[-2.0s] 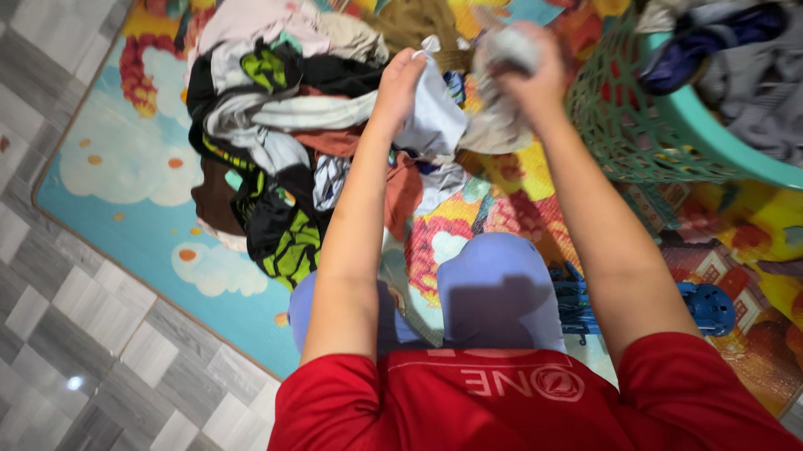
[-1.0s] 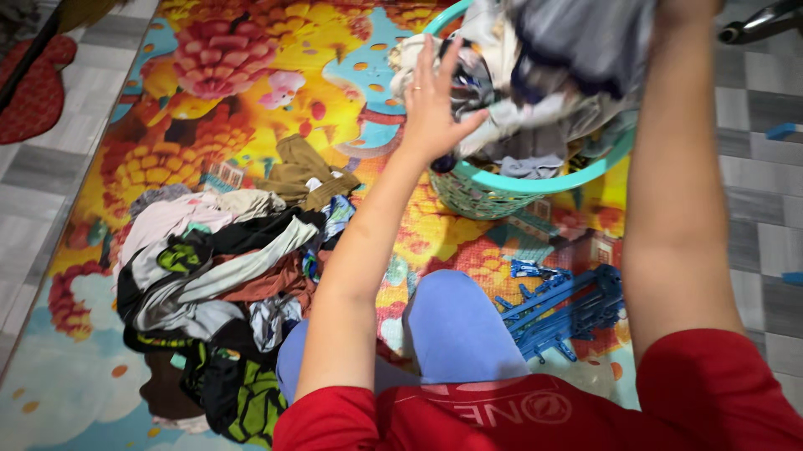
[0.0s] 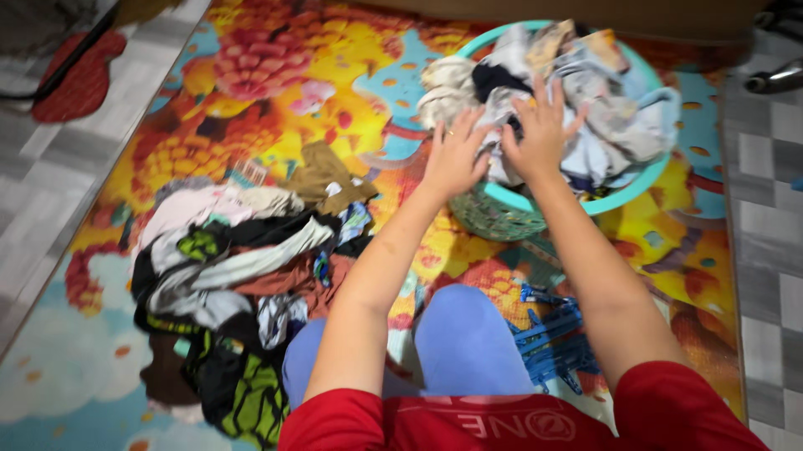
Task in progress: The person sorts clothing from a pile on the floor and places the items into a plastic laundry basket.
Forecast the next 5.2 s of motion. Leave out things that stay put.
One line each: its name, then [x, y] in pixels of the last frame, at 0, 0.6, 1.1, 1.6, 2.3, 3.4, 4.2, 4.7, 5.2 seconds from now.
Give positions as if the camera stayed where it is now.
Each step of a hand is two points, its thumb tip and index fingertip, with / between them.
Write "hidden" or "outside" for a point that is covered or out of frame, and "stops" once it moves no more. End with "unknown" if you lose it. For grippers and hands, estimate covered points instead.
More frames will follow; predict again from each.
rust-orange garment: [301, 281] [301, 281] [325, 292] [320, 273] [406, 196] [412, 210] [433, 209] [423, 154] [471, 109]
small blue patterned garment: [351, 225] [351, 225] [351, 225] [351, 225] [351, 225] [351, 225] [368, 222] [330, 204] [373, 52]
left hand: [485, 161]/[487, 128] [353, 206]/[341, 180] [379, 327]/[376, 308] [380, 251]/[378, 247] [338, 235]/[332, 218] [338, 291]/[343, 276] [354, 239]/[353, 237] [323, 174]/[334, 173] [311, 13]/[338, 8]
right hand: [504, 129]/[512, 104] [388, 193]/[377, 178] [407, 244]/[400, 230] [399, 279]/[393, 254] [465, 158]/[453, 148] [418, 212]/[436, 198] [441, 220]/[457, 207] [439, 161]/[451, 138] unknown

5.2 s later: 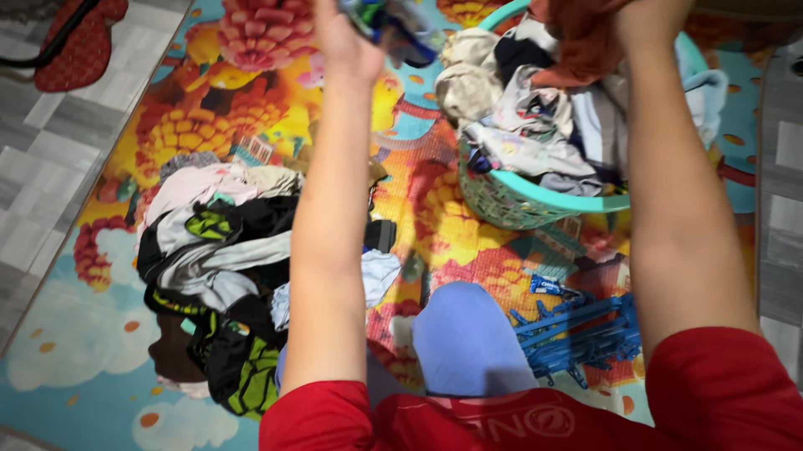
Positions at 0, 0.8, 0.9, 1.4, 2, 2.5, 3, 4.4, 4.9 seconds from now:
rust-orange garment: [487, 87] [556, 26] [556, 24] [581, 17] [568, 27] stops
small blue patterned garment: [391, 28] [488, 63] [487, 65] [505, 47] [478, 53] stops
black, lime and grey jersey: [213, 288] [213, 288] [213, 288] [213, 288] [213, 288] [213, 288] [234, 250] [324, 114] [444, 8]
left hand: outside [506, 118]/[497, 74] [504, 117]/[493, 76] [506, 107]/[494, 62] [396, 114]/[375, 72] [279, 188]/[243, 159] [241, 242]/[220, 236] [249, 92]/[259, 76] outside

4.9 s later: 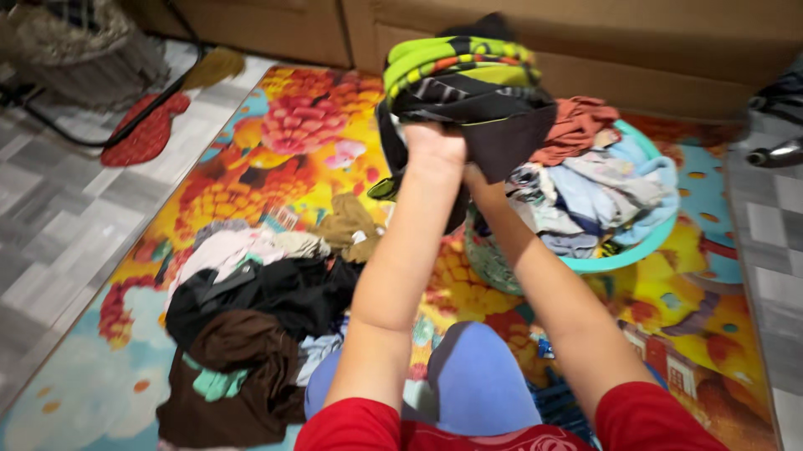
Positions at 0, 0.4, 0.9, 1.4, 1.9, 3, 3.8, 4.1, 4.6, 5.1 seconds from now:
black, lime and grey jersey: [467, 100] [580, 43] [556, 130] [564, 177] [562, 175] [567, 153] stops
pale blue garment with navy trim: [320, 355] [320, 355] [320, 355] [320, 355] [320, 355] [320, 355] [368, 268] [369, 230] [360, 250] [341, 260]
dark brown garment: [245, 345] [245, 345] [245, 345] [245, 345] [245, 345] [245, 345] [245, 345] [245, 345] [254, 282] [282, 255]
left hand: [412, 74]/[419, 88] [474, 24]/[489, 17] [489, 91]/[485, 69] [522, 232]/[516, 210] [522, 232]/[521, 205] [364, 258]/[353, 231] [386, 241]/[388, 235] [345, 245]/[345, 237] [323, 320]/[304, 306] [312, 264]/[296, 248]
right hand: [447, 179]/[482, 128] outside [652, 119]/[673, 92] [570, 193]/[613, 156] [565, 188]/[606, 161] [398, 214]/[404, 187] [395, 293]/[392, 263] [412, 219]/[411, 209] [393, 236]/[390, 225] [367, 260]/[359, 221]

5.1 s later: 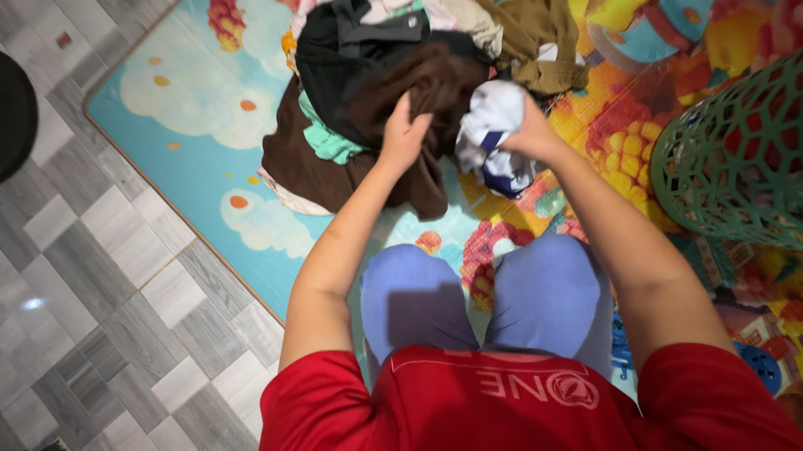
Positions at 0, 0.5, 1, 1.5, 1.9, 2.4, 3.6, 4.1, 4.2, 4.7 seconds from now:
pale blue garment with navy trim: [496, 135] [602, 118] outside outside outside outside outside stops
dark brown garment: [414, 94] [561, 23] outside outside outside outside outside stops
mint green garment: [326, 138] [326, 138] [326, 138] [326, 138] [326, 138] [326, 138] [326, 138] [326, 138] [326, 138] [343, 151]
left hand: [427, 116]/[417, 89] [503, 96]/[472, 27] outside outside outside outside [685, 30]/outside [494, 41]/outside [459, 51]/[441, 6] [374, 175]/[373, 161]
right hand: [488, 139]/[500, 87] [535, 78]/[543, 32] outside outside outside outside outside [523, 35]/outside [503, 44]/[517, 1] [457, 137]/[459, 105]

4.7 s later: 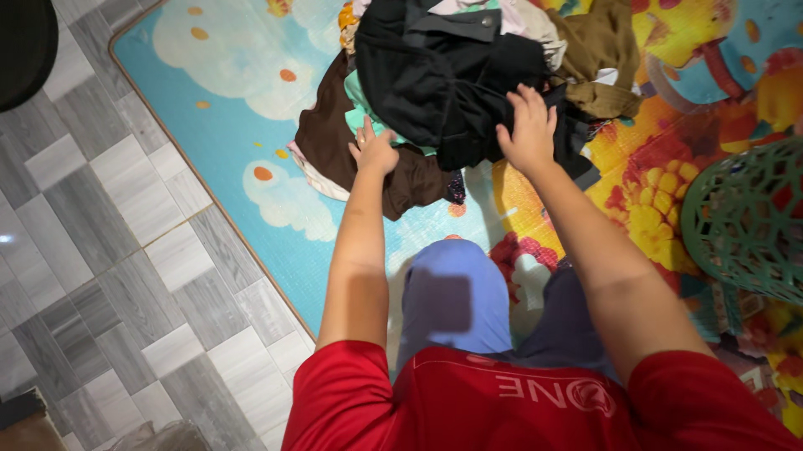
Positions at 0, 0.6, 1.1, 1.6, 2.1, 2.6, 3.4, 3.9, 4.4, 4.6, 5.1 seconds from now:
mint green garment: [364, 115] [435, 124] [533, 90] [651, 6] [639, 50] outside outside outside stops
left hand: [394, 148]/[395, 131] [443, 116]/[430, 112] [532, 111]/[514, 72] [512, 79]/[513, 48] [614, 22]/outside outside outside outside [724, 85]/[780, 19] [648, 64]/outside [445, 102]/[442, 53]
right hand: [500, 130]/[511, 94] [475, 154]/[483, 118] [538, 58]/[544, 39] outside [602, 117]/[709, 25] [776, 72]/outside outside outside [746, 86]/outside [683, 69]/[736, 27] [569, 75]/[603, 27]

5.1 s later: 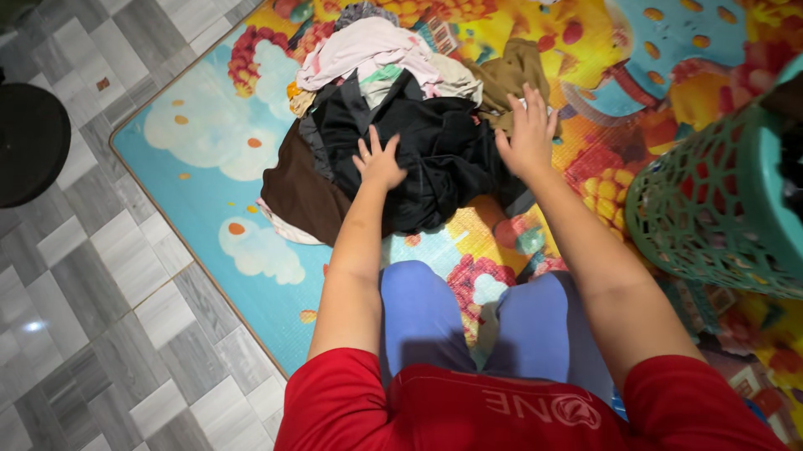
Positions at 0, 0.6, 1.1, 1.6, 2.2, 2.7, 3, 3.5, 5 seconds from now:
large black garment with grey trim: [420, 150] [412, 144] [423, 132] [475, 101] [538, 56] [782, 58] outside outside outside
left hand: [407, 170]/[398, 133] [407, 177]/[417, 165] [449, 140]/[448, 127] [470, 157]/[430, 74] [516, 58]/[496, 39] [675, 4]/[722, 21] outside outside [644, 85]/[668, 29]
right hand: [498, 134]/[511, 96] [451, 181]/[456, 144] [443, 178]/[468, 120] [494, 103]/[512, 70] [531, 177]/[581, 115] [774, 113]/[757, 74] outside outside [645, 78]/[688, 39]

